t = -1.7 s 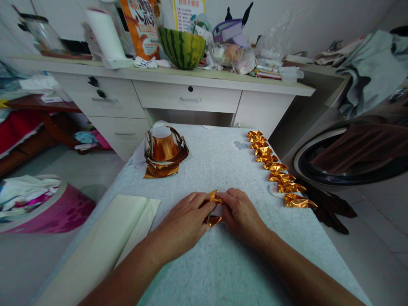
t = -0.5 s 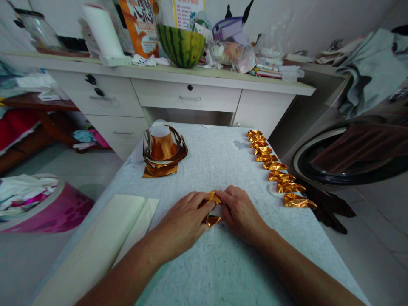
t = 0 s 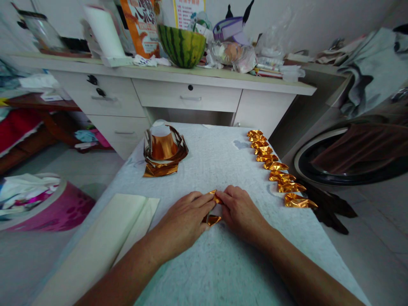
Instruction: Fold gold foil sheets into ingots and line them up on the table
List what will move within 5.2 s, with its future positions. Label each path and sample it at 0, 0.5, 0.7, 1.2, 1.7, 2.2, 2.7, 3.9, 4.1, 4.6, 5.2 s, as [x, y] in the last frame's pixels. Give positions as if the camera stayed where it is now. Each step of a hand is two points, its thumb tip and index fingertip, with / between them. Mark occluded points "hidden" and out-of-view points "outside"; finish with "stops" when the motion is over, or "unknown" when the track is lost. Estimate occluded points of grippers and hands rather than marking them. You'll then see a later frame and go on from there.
gold foil ingot: [214, 208] [214, 208] [214, 208] [215, 209] [215, 208] [215, 208] [215, 207] [210, 200] [211, 199] stops
left hand: [210, 224]/[221, 208] [210, 223]/[221, 205] [209, 224]/[221, 205] [209, 224]/[221, 208] [211, 225]/[221, 209] [209, 225]/[222, 205] [207, 224]/[220, 209] [210, 220]/[208, 209] [205, 212]/[208, 207] [195, 211]/[205, 209] [202, 210]/[207, 214]
right hand: [225, 207]/[215, 200] [227, 211]/[220, 209] [227, 211]/[219, 209] [230, 214]/[223, 215] [226, 207]/[216, 197] [227, 207]/[221, 209] [230, 210]/[229, 212] [222, 210]/[216, 206] [223, 210]/[216, 204] [227, 200]/[216, 187] [230, 205]/[220, 200]

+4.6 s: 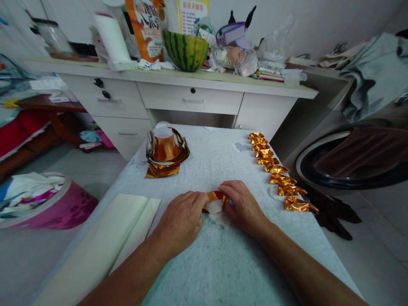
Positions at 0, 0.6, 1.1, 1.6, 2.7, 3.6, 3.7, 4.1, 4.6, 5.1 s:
gold foil ingot: [214, 201] [213, 200] [212, 200] [211, 198] [210, 198] [209, 200] [209, 199] [208, 200] [204, 200] [203, 200]
left hand: [196, 212]/[205, 211] [202, 211]/[207, 215] [199, 212]/[205, 216] [201, 208]/[206, 211] [200, 201]/[200, 205] [197, 203]/[198, 203] [197, 203]/[198, 200] [196, 203]/[205, 200] [195, 202]/[206, 200] [199, 207]/[206, 199]
right hand: [227, 202]/[216, 189] [230, 207]/[220, 203] [228, 207]/[218, 207] [223, 207]/[217, 208] [221, 200]/[218, 201] [222, 199]/[220, 198] [222, 198]/[221, 197] [222, 198]/[219, 198] [212, 201]/[213, 202] [207, 202]/[213, 200]

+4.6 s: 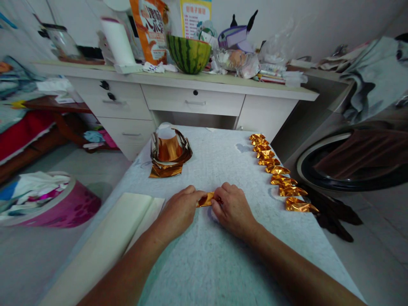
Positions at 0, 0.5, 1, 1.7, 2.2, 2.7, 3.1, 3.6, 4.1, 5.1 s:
right hand: [214, 201]/[215, 202] [209, 201]/[215, 200] [208, 201]/[216, 198] [222, 199]/[222, 195] [229, 198]/[222, 195] [225, 199]/[217, 198] [210, 202]/[211, 201] [208, 203]/[212, 202] [209, 203]/[213, 199] [228, 205]/[223, 196]

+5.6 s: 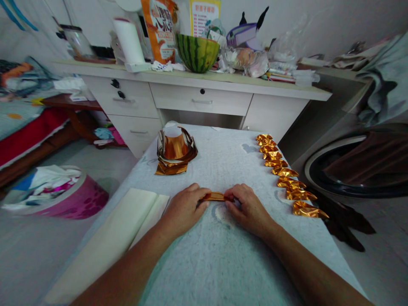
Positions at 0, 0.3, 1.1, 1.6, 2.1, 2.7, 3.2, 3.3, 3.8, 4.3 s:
left hand: [208, 202]/[214, 196] [209, 196]/[214, 198] [208, 192]/[210, 189] [207, 193]/[211, 187] [209, 199]/[211, 192] [213, 207]/[215, 197] [213, 200]/[214, 198] [213, 199]/[213, 197] [211, 199]/[209, 198] [212, 202]/[209, 202]
right hand: [229, 203]/[225, 200] [230, 199]/[226, 202] [232, 201]/[227, 193] [235, 195]/[234, 189] [236, 197]/[236, 193] [239, 196]/[233, 191] [239, 198]/[235, 193] [239, 199]/[235, 194] [241, 207]/[234, 202] [240, 204]/[234, 200]

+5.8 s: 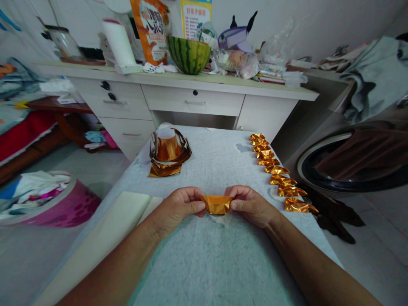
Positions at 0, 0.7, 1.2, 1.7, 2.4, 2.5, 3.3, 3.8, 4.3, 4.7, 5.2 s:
gold foil ingot: [217, 204] [216, 205] [218, 194] [218, 198] [214, 198] [215, 198] [245, 166] [247, 136] [240, 129] stops
left hand: [207, 205]/[205, 203] [207, 204]/[204, 203] [203, 202]/[208, 205] [207, 202]/[207, 205] [202, 199]/[204, 200] [202, 199]/[204, 200] [205, 198]/[209, 190] [205, 201]/[210, 197] [204, 202]/[210, 202] stops
right hand: [231, 205]/[230, 204] [228, 203]/[229, 204] [229, 191]/[226, 190] [225, 193]/[229, 194] [225, 196]/[226, 199] [226, 196]/[226, 199] [256, 163]/[254, 164] [259, 139]/[255, 138] [253, 132]/[249, 131] [253, 133]/[250, 133] [243, 140]/[240, 139]

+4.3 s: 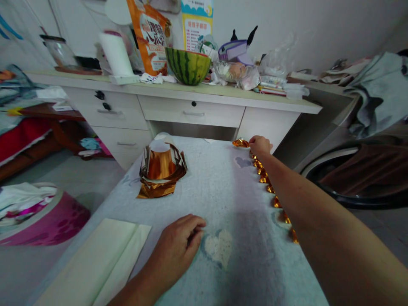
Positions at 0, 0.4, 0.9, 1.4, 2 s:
left hand: [199, 232]/[205, 233] [199, 234]/[206, 235] [200, 235]/[207, 236] [204, 242]/[210, 240] [191, 260]/[201, 258]
right hand: [254, 145]/[250, 144] [254, 146]/[250, 146] [243, 155]/[240, 153] [225, 220]/[219, 208] [218, 227]/[215, 220]

